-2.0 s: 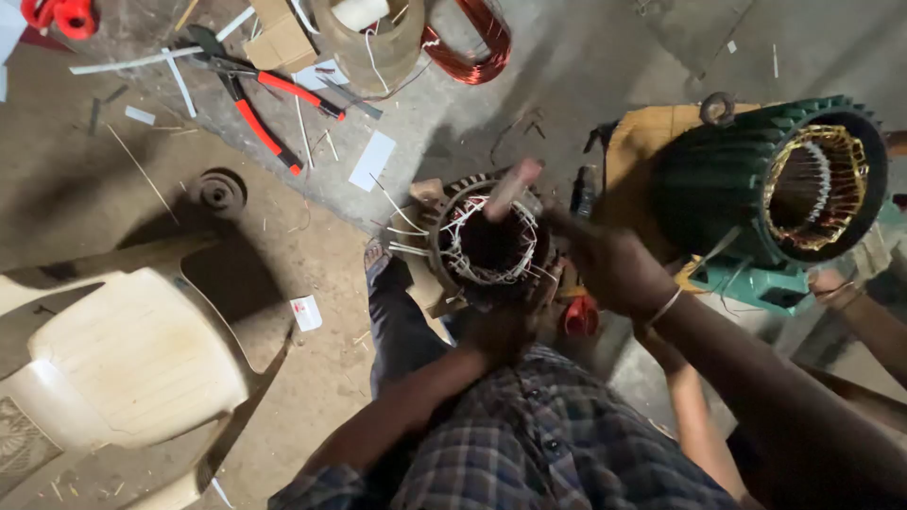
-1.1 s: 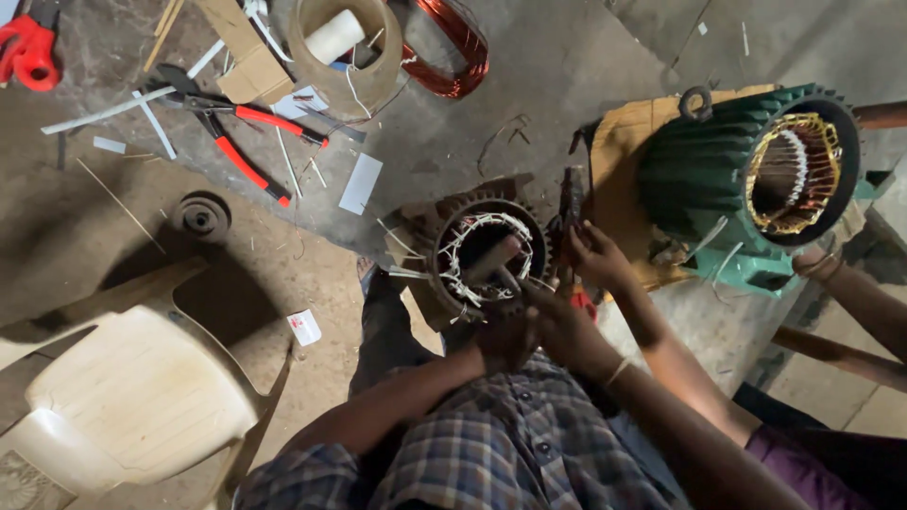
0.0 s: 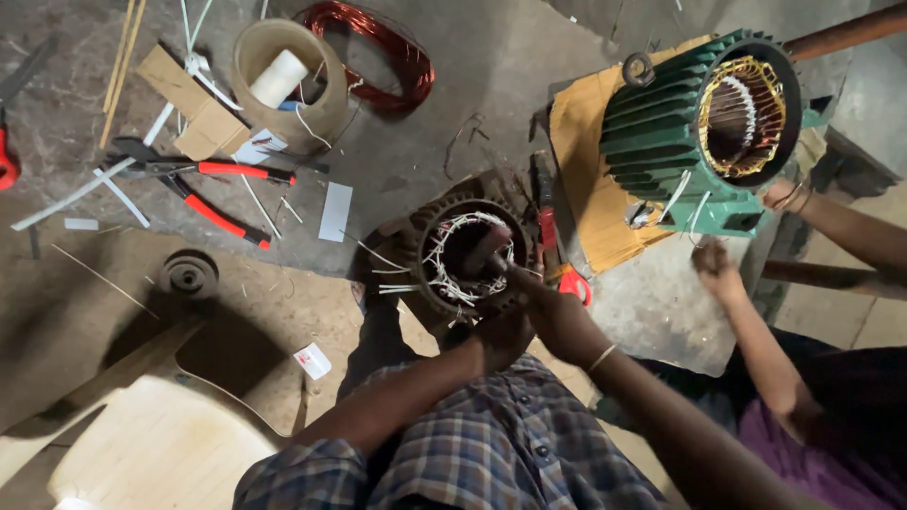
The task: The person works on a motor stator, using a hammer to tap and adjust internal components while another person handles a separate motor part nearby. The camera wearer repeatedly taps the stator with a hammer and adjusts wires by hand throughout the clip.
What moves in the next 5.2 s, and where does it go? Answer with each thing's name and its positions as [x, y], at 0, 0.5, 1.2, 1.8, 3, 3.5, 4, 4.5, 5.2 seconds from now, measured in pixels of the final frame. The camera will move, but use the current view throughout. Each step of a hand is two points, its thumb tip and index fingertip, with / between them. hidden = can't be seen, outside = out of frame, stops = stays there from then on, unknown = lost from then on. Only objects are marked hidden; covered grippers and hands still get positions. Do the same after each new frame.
small hammer with reddish head and black handle: [506, 271] [509, 263] [514, 284] [573, 276] [566, 237] stops
small dark motor stator with white-laced windings: [472, 255] [466, 254] [468, 248] [451, 244] [461, 296] [476, 284] [478, 282] [472, 269] [457, 257]
left hand: [526, 328]/[531, 320] [521, 317]/[527, 290] [521, 311]/[530, 285] [504, 317]/[513, 291] [516, 350]/[519, 329] [411, 369]/[438, 365] [450, 356]/[459, 352] [440, 301]/[436, 295] [440, 302]/[432, 291]
right hand: [527, 309]/[509, 275] [536, 296]/[499, 250] [550, 320]/[517, 271] [567, 308]/[566, 268] [507, 224]/[509, 201] [533, 299]/[529, 292] [454, 333]/[456, 311] [444, 337]/[448, 326] [440, 286]/[453, 283]

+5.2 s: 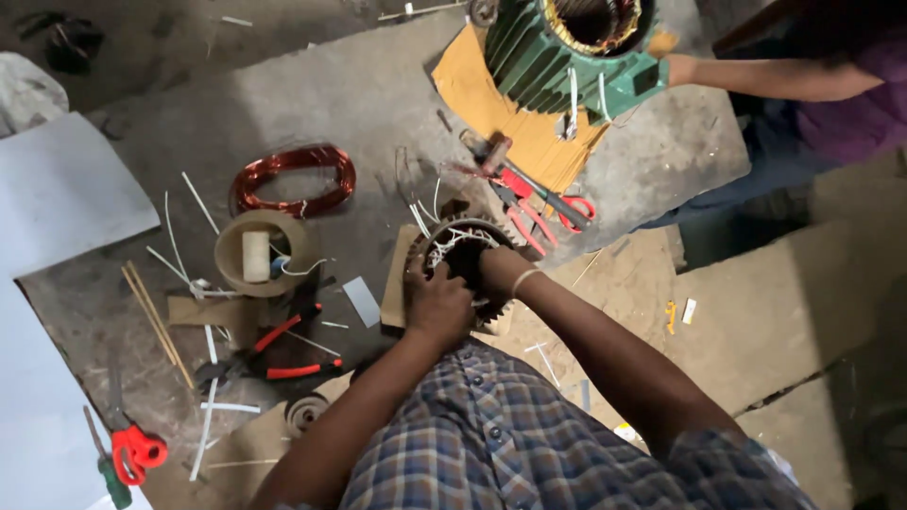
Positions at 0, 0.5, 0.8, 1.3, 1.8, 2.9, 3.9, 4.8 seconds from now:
small hammer with reddish head and black handle: [533, 184] [533, 184] [533, 184] [533, 184] [533, 184] [563, 192] [522, 351] [530, 275]
small dark motor stator with white-laced windings: [468, 265] [466, 257] [468, 250] [446, 257] [465, 255] [472, 261] [479, 275] [464, 276]
left hand: [471, 311]/[461, 306] [471, 295]/[465, 289] [475, 293]/[469, 287] [467, 287]/[463, 277] [465, 285]/[464, 284] [467, 261]/[467, 245] [476, 271]/[493, 213] [494, 351]/[501, 340]
right hand: [477, 292]/[488, 281] [489, 301]/[492, 275] [486, 263]/[484, 253] [469, 264]/[470, 263] [475, 290]/[488, 289] [555, 222]/[561, 213] [515, 372]/[524, 345] [548, 315]/[547, 274]

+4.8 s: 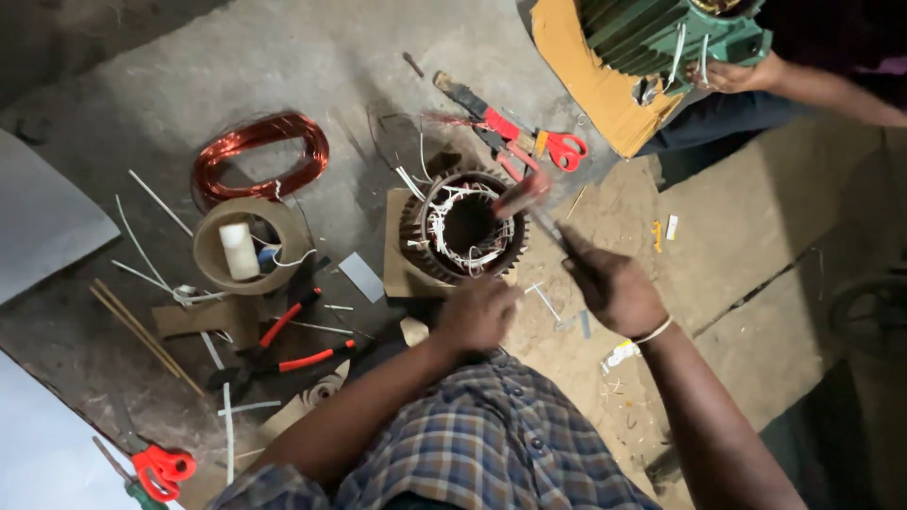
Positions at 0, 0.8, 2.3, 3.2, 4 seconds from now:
small hammer with reddish head and black handle: [556, 234] [587, 246] [523, 221] [509, 318] [536, 258]
left hand: [506, 304]/[513, 293] [513, 283]/[533, 269] [503, 313]/[506, 300] [481, 328]/[482, 319] [493, 318]/[496, 304]
right hand: [567, 268]/[566, 225] [583, 276]/[584, 240] [538, 253]/[527, 217] [516, 341]/[521, 314] [547, 297]/[536, 258]

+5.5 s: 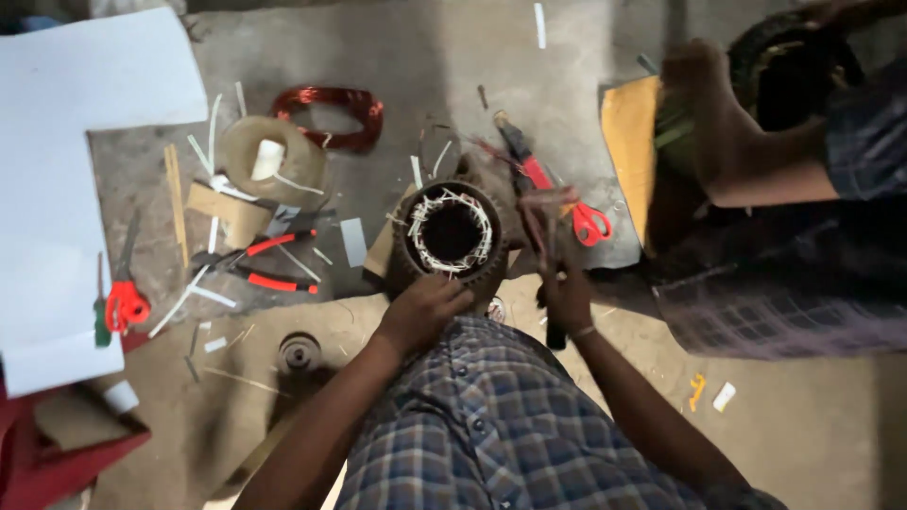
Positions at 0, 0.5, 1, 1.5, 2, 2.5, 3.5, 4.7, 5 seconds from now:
small hammer with reddish head and black handle: [551, 258] [568, 203] [557, 195] stops
small dark motor stator with white-laced windings: [451, 232] [473, 226] [476, 227] [460, 220] [454, 241] [453, 244] [460, 230] [451, 226] [441, 235]
left hand: [452, 311]/[465, 301] [475, 300]/[487, 289] [488, 300]/[499, 286] [483, 293]/[487, 285] [461, 283]/[454, 280] [457, 293]/[458, 279] [458, 271]/[454, 268] [455, 264]/[455, 263] [449, 268]/[448, 266]
right hand: [542, 269]/[551, 256] [543, 196]/[539, 182] [522, 145]/[517, 126] [493, 252]/[478, 243] [483, 308]/[473, 297] [482, 308]/[472, 298] [481, 265]/[487, 257] [464, 244]/[466, 231] [461, 263]/[466, 249]

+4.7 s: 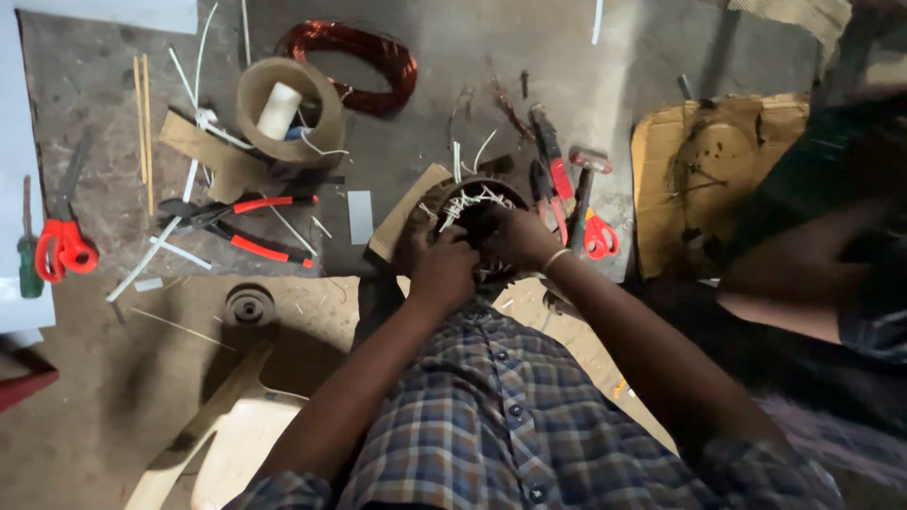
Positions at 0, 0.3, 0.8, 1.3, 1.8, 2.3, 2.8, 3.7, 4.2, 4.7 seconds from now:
small dark motor stator with white-laced windings: [476, 227] [462, 233] [462, 232] [476, 231] [469, 232] [471, 226] [468, 229] [454, 225] [475, 225] [486, 229]
left hand: [473, 269]/[473, 268] [468, 273]/[465, 270] [465, 278]/[458, 278] [479, 278]/[467, 276] [483, 275]/[470, 272] [478, 271]/[469, 271] [479, 272]/[470, 268] [473, 264]/[467, 264] [493, 291]/[477, 270] [489, 277]/[487, 269]
right hand: [486, 249]/[489, 234] [474, 266]/[481, 251] [468, 263]/[474, 257] [499, 290]/[500, 288] [501, 304]/[499, 293] [494, 257]/[500, 246] [496, 231]/[496, 222] [470, 247]/[476, 232] [480, 243]/[510, 247] [507, 309]/[513, 307]

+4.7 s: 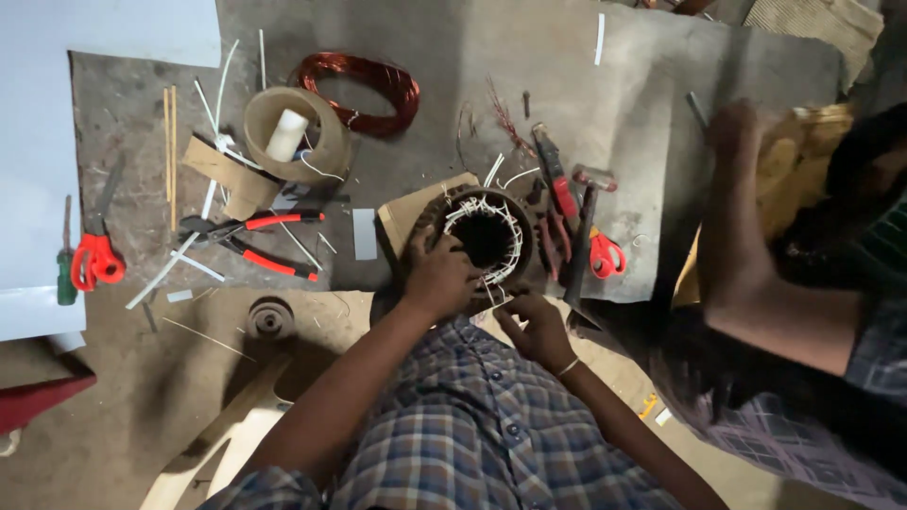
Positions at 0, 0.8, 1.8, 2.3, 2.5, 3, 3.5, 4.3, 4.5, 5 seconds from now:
right hand: [498, 314]/[504, 312] [488, 261]/[498, 247] [492, 245]/[497, 240] [491, 247]/[496, 244] [484, 242]/[489, 241] [478, 252]/[489, 250] [505, 298]/[506, 294] [515, 270]/[520, 267] [496, 264]/[505, 261] [492, 276]/[502, 261]

